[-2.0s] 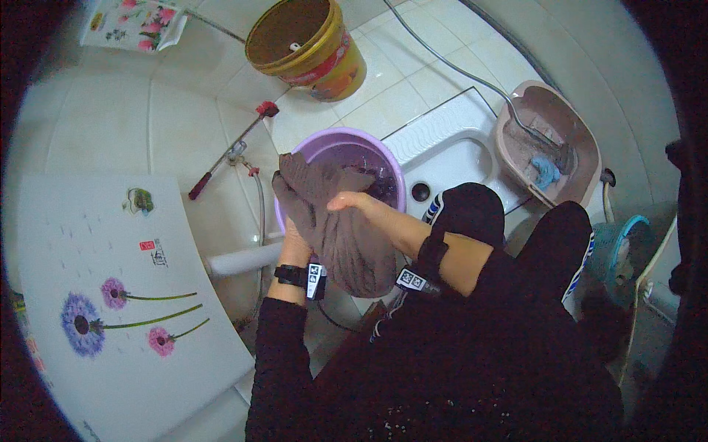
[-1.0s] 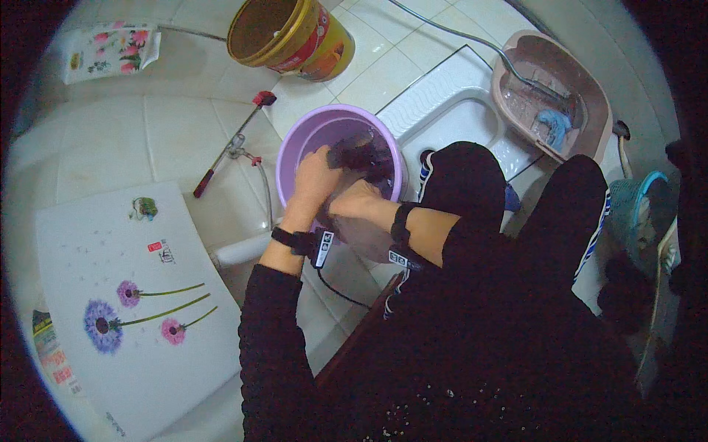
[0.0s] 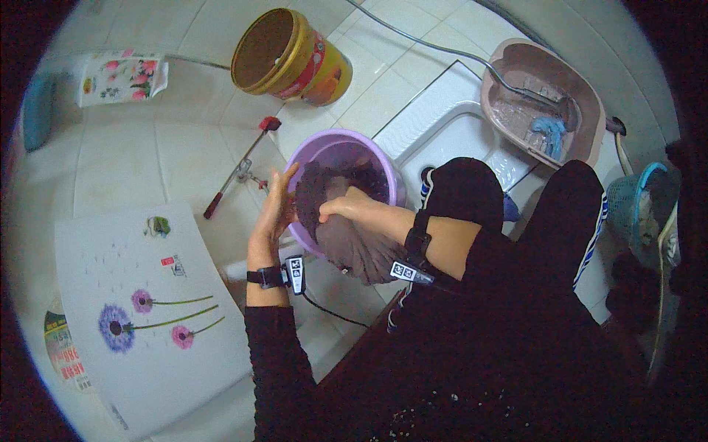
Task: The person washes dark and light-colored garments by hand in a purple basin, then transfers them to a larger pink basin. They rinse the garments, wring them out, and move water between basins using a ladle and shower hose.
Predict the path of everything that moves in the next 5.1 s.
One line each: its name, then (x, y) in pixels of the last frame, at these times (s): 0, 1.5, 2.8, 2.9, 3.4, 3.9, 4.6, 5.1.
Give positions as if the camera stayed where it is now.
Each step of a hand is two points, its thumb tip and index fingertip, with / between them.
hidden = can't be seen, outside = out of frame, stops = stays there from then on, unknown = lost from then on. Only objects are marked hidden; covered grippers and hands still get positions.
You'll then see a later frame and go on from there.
large brown garment: (345, 227) (338, 216) (342, 213) (341, 213) (336, 215) (340, 221) (344, 233) (345, 218)
left hand: (277, 169)/(306, 172) (274, 186)/(308, 173) (294, 200)/(302, 179) (297, 200)/(302, 179) (267, 196)/(309, 157) (333, 201)/(318, 173) (330, 177)/(325, 168) (312, 157)/(308, 150)
right hand: (321, 216)/(331, 217) (318, 205)/(319, 210) (316, 200)/(316, 203) (316, 200)/(316, 203) (321, 206)/(318, 212) (315, 190)/(309, 199) (324, 212)/(332, 204) (323, 199)/(331, 188)

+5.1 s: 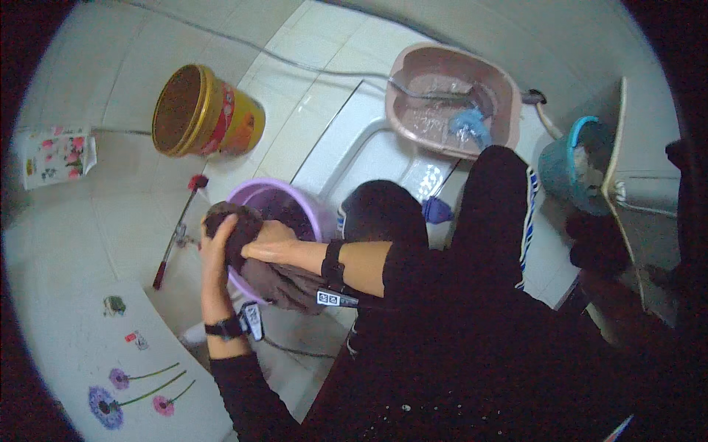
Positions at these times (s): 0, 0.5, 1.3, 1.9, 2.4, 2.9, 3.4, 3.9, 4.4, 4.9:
large brown garment: (269, 269) (393, 52) (440, 120) stops
small black and grey garment: (283, 210) (283, 210) (282, 233) (269, 246) (244, 255) (269, 240) (257, 257) (269, 257) (278, 240) (262, 254)
left hand: (228, 217)/(225, 210) (229, 238)/(234, 233) (289, 253)/(264, 242) (257, 250)/(259, 254) (218, 260)/(220, 250) (260, 254)/(276, 248) (243, 263)/(263, 254) (255, 244)/(270, 245) (285, 249)/(286, 248) (243, 264)/(263, 252)
right hand: (247, 254)/(254, 241) (379, 54)/(391, 42) (417, 85)/(419, 74) (202, 204)/(201, 198) (280, 243)/(274, 219) (274, 250)/(282, 234) (258, 285)/(268, 281) (258, 226)/(268, 231) (296, 246)/(292, 228) (254, 280)/(270, 274)

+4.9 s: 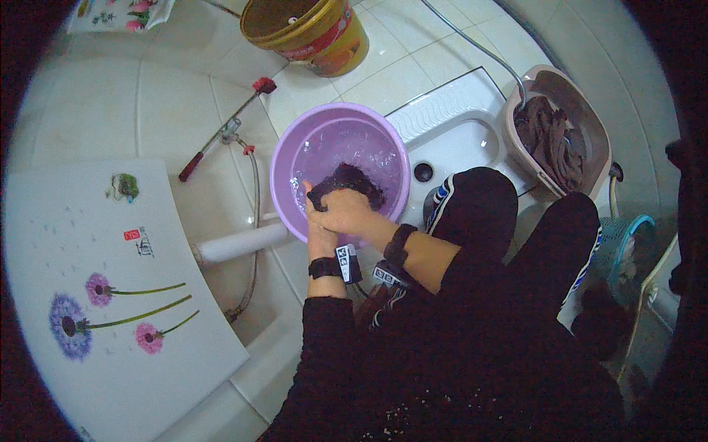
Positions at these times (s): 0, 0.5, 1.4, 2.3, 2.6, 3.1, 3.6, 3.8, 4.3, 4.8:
small black and grey garment: (345, 186) (344, 189) (344, 187) (336, 172) (342, 179) (341, 178) (350, 179) (340, 170) (343, 171) (329, 158)
left hand: (303, 187)/(329, 183) (320, 168)/(330, 170) (305, 179)/(331, 177) (313, 174)/(312, 173) (348, 198)/(337, 191) (307, 172)/(332, 169) (317, 161)/(331, 168) (315, 171)/(301, 170) (338, 184)/(324, 165) (311, 167)/(306, 153)
right hand: (312, 209)/(328, 210) (340, 158)/(351, 171) (323, 170)/(327, 174) (353, 147)/(358, 144) (368, 193)/(367, 187) (330, 175)/(331, 169) (339, 160)/(349, 166) (363, 137)/(368, 146) (324, 151)/(324, 147) (339, 127)/(338, 123)

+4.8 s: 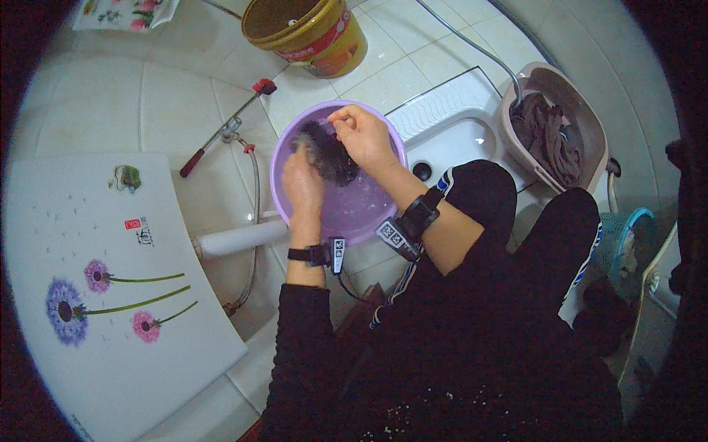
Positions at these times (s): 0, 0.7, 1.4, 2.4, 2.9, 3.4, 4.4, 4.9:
small black and grey garment: (326, 154) (347, 187) (344, 169) (319, 164) (321, 168) (315, 167) (300, 162) (317, 153)
left hand: (310, 163)/(305, 150) (334, 178)/(328, 173) (338, 170)/(333, 166) (282, 166)/(294, 161) (287, 153)/(291, 159) (272, 167)/(295, 151) (316, 147)/(318, 151) (319, 152)/(307, 146)
right hand: (337, 122)/(335, 119) (337, 134)/(338, 134) (341, 131)/(340, 132) (347, 133)/(330, 157) (330, 148)/(321, 162) (327, 141)/(312, 157) (326, 184)/(325, 163) (331, 126)/(325, 125)

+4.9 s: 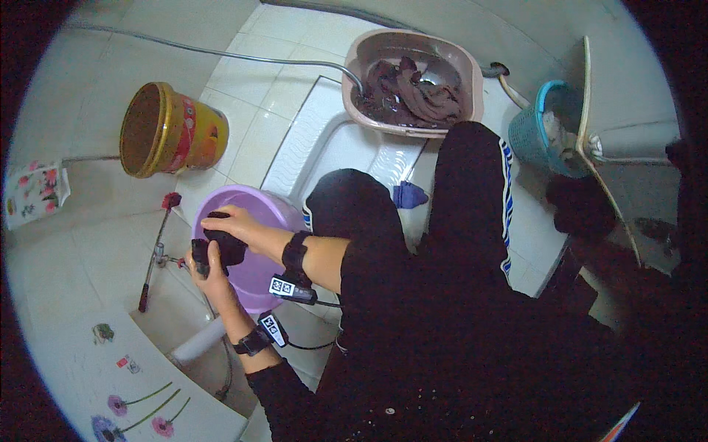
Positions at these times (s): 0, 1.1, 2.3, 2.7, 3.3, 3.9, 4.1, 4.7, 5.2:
small black and grey garment: (220, 243) (250, 265) (245, 194) (396, 62) stops
small blue-purple cloth: (409, 196) (409, 196) (409, 196) (409, 196) (403, 193) (222, 163) (192, 234) (249, 244) (282, 248)
left hand: (212, 246)/(204, 245) (242, 248)/(242, 253) (201, 210)/(231, 201) (227, 228)/(238, 223) (234, 254)/(240, 250) (230, 234)/(235, 219) (203, 240)/(209, 218) (249, 262)/(238, 250) (282, 259)/(280, 259)
right hand: (205, 224)/(207, 221) (264, 297)/(259, 294) (246, 251)/(244, 245) (345, 86)/(340, 71) (416, 214)/(413, 202) (246, 151)/(235, 127) (217, 221)/(196, 193) (254, 226)/(246, 203) (287, 241)/(283, 232)

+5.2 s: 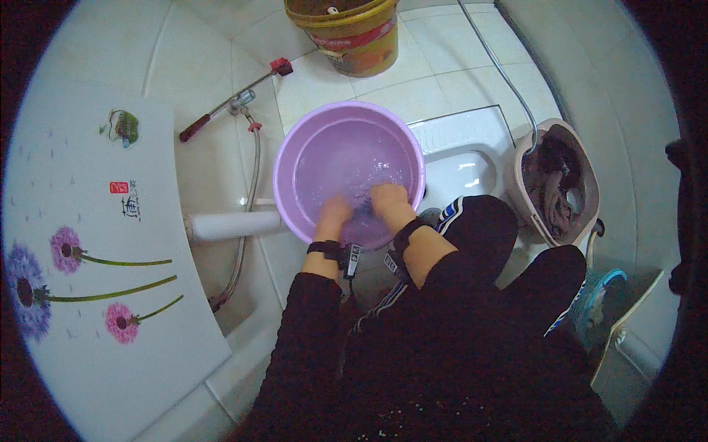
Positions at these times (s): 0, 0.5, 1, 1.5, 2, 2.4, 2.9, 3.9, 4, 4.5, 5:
small blue-purple cloth: (363, 201) (333, 182) (354, 193) (360, 189) (331, 198) (352, 207) (349, 180) (355, 191) (352, 171) (344, 199) (335, 205)
left hand: (345, 207)/(341, 205) (312, 175)/(333, 170) (332, 173)/(344, 174) (361, 205)/(361, 196) (322, 180)/(333, 179) (339, 172)/(349, 177) (348, 191)/(339, 181) (333, 172)/(335, 174) (324, 166)/(315, 164) (332, 176)/(348, 176) (343, 186)/(352, 185)
right hand: (375, 200)/(374, 189) (328, 189)/(329, 187) (351, 172)/(358, 170) (369, 202)/(369, 194) (320, 195)/(328, 190) (339, 174)/(349, 175) (362, 198)/(365, 195) (371, 159)/(378, 166) (375, 154)/(384, 155) (332, 181)/(333, 179) (328, 188)/(334, 189)

